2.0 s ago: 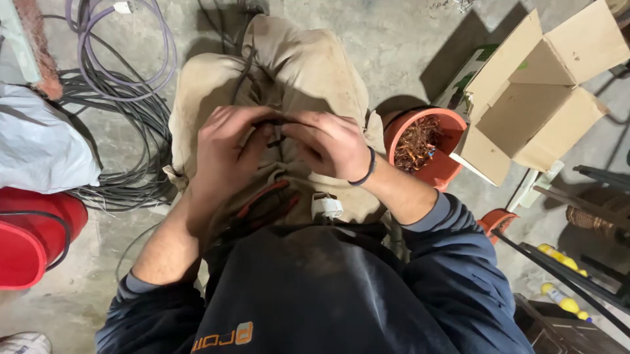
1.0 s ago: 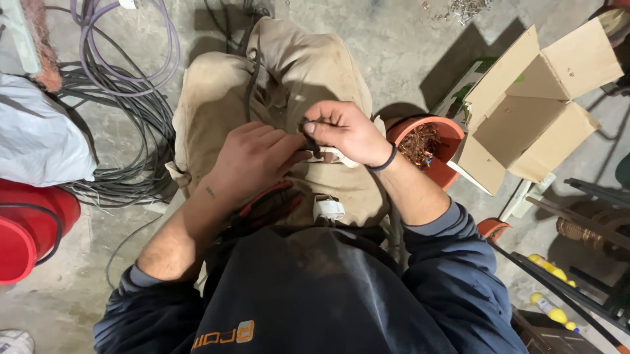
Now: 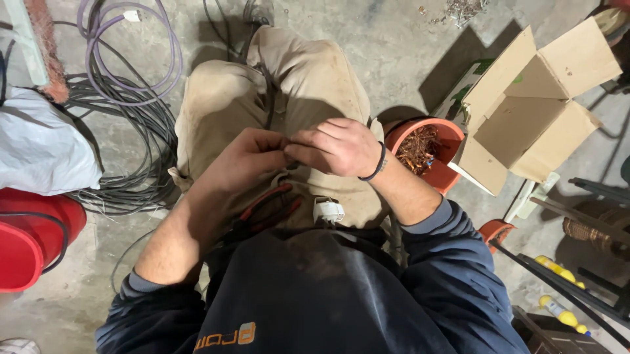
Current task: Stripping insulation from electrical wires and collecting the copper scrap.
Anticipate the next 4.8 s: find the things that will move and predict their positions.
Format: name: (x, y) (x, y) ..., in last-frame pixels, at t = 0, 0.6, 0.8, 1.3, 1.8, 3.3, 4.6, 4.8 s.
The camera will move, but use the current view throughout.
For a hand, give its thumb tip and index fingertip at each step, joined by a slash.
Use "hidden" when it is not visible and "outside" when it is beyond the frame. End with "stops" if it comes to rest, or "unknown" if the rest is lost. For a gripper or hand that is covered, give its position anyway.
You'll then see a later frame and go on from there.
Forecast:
black cable with white plug: (287, 155) (291, 154) (299, 147) (311, 149) (303, 141) (314, 159) (323, 155) (324, 156)
strip of black electrical tape: (301, 134) (307, 141) (310, 143) (304, 127) (334, 139) (312, 133) (323, 130) (315, 120)
left hand: (286, 161)/(295, 163) (286, 162)/(302, 155) (295, 161)/(305, 150) (302, 157)/(310, 144) (308, 148)/(298, 148) (305, 166)/(308, 158) (321, 167)/(307, 160) (306, 162)/(317, 146)
right hand: (293, 150)/(292, 141) (299, 150)/(304, 149) (313, 138)/(312, 136) (309, 137)/(299, 113) (307, 139)/(308, 114) (315, 137)/(299, 116) (313, 122)/(325, 134) (305, 128)/(318, 137)

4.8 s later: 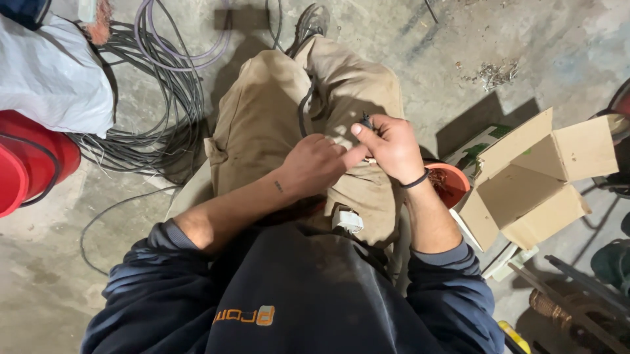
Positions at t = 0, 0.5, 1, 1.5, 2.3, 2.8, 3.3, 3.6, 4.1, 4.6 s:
black cable with white plug: (366, 159) (348, 150) (350, 147) (364, 149) (345, 145) (346, 133) (360, 144) (356, 145) (343, 129) (341, 150)
strip of black electrical tape: (365, 123) (353, 160) (347, 163) (370, 125) (341, 166) (360, 146) (373, 111) (359, 121) (340, 138) (352, 141)
left hand: (345, 161)/(363, 148) (352, 157)/(352, 164) (350, 151)/(352, 157) (356, 157)/(345, 146) (347, 146)/(338, 157) (344, 124)/(347, 139) (355, 153)/(343, 144) (353, 151)/(346, 140) (339, 132)/(336, 138) (339, 160)/(338, 152)
right hand: (355, 127)/(362, 139) (359, 170)/(352, 156) (353, 155)/(354, 163) (377, 116)/(376, 119) (354, 157)/(346, 145) (364, 140)/(363, 135) (369, 113)/(368, 120) (358, 126)/(359, 133) (342, 158)/(347, 136) (354, 123)/(352, 130)

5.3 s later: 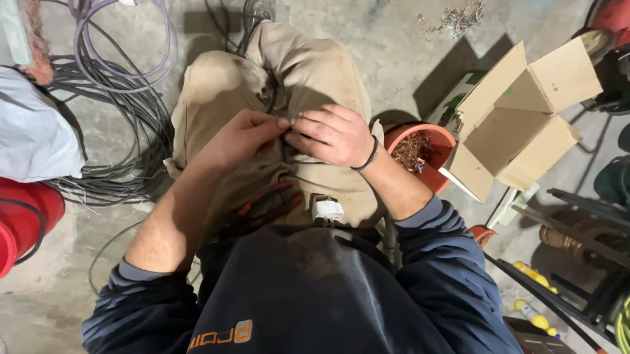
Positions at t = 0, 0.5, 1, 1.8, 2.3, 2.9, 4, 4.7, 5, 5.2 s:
black cable with white plug: (287, 126) (291, 111) (296, 120) (298, 132) (281, 105) (295, 123) (295, 139) (276, 124) (277, 121) (285, 124)
strip of black electrical tape: (296, 130) (286, 126) (309, 127) (306, 140) (285, 125) hidden (295, 99) (289, 153) (274, 148) (299, 135)
left hand: (283, 123)/(278, 144) (277, 114)/(284, 125) (291, 135)/(291, 140) (292, 136)/(288, 129) (275, 115)/(281, 128) (282, 131)/(291, 120) (284, 150)/(282, 138) (266, 126)/(273, 130) (266, 119)/(278, 125) (278, 134)/(287, 128)
right hand: (297, 137)/(293, 136) (298, 129)/(297, 125) (311, 118)/(309, 120) (311, 140)/(315, 144) (318, 126)/(303, 116) (308, 142)/(291, 134) (303, 102)/(292, 88) (303, 137)/(280, 134) (301, 141)/(286, 134) (307, 131)/(301, 118)

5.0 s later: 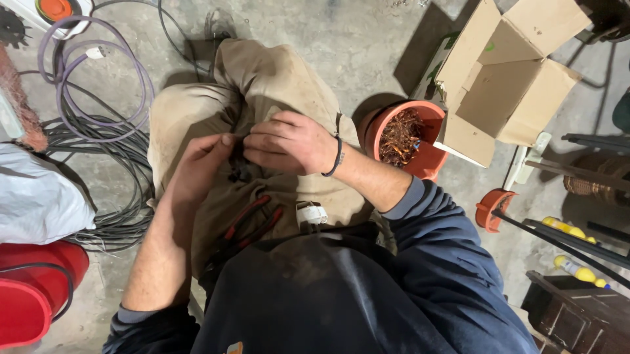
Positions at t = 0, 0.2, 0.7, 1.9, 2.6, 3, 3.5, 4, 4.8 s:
black cable with white plug: (239, 141) (253, 140) (246, 132) (232, 148) (258, 137) (256, 126) (256, 137) (252, 136) (263, 136)
strip of black electrical tape: (239, 167) (261, 149) (271, 132) (235, 117) (228, 140) (254, 129) (252, 138) (235, 143) (251, 141)
left hand: (231, 140)/(245, 143) (248, 152)/(256, 144) (237, 136)/(247, 146) (228, 128)/(233, 133) (210, 132)/(207, 135) (260, 152)/(257, 122) (250, 149)/(252, 165) (218, 149)/(232, 167) (181, 124)/(191, 118)
right hand: (266, 154)/(247, 152) (268, 144)/(258, 133) (279, 140)/(300, 132) (245, 149)/(241, 141) (274, 139)/(272, 130) (279, 125)/(270, 124) (267, 135)/(271, 130) (244, 143)/(250, 135) (270, 138)/(274, 132)

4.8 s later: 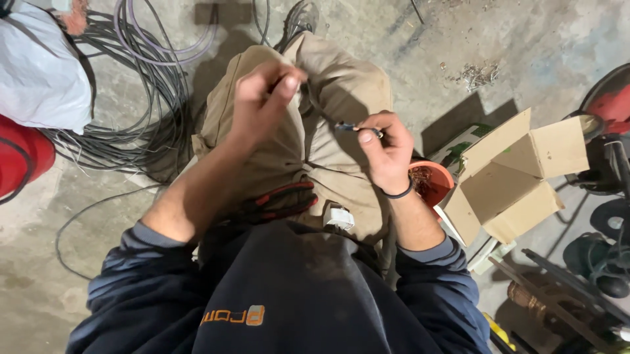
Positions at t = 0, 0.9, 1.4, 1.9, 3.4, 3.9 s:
black cable with white plug: (356, 128) (355, 125) (349, 125) (337, 154) (317, 124) (331, 131)
strip of black electrical tape: (343, 126) (351, 127) (351, 138) (329, 134) (317, 137) (349, 143)
left hand: (294, 79)/(300, 77) (350, 134)/(347, 136) (352, 162)/(338, 167) (339, 107)/(329, 106) (325, 133)/(341, 101) (329, 138)/(337, 82)
right hand: (364, 133)/(366, 129) (365, 127)/(363, 123) (361, 118)/(368, 118) (343, 154)/(345, 149) (320, 144)/(326, 126) (352, 148)/(357, 138)

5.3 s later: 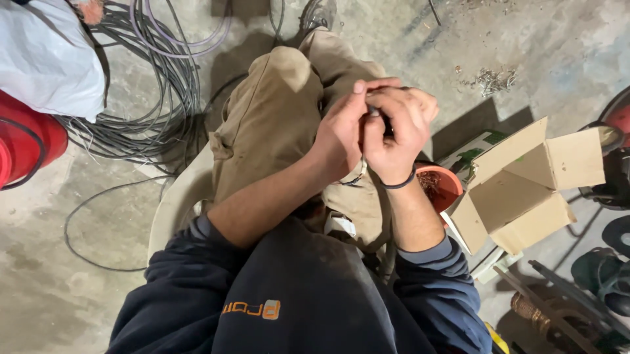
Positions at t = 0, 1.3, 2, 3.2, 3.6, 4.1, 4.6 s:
black cable with white plug: (356, 175) (356, 175) (356, 175) hidden (342, 121) (335, 151) (334, 149)
left hand: (357, 83)/(394, 87) (326, 109)/(349, 86) (342, 118)/(360, 114) unknown
right hand: (375, 112)/(373, 101) (306, 125)/(320, 82) (321, 107)/(315, 79) (369, 160)/(365, 149) (361, 161)/(361, 151) (347, 162)/(355, 152) (345, 159)/(350, 154)

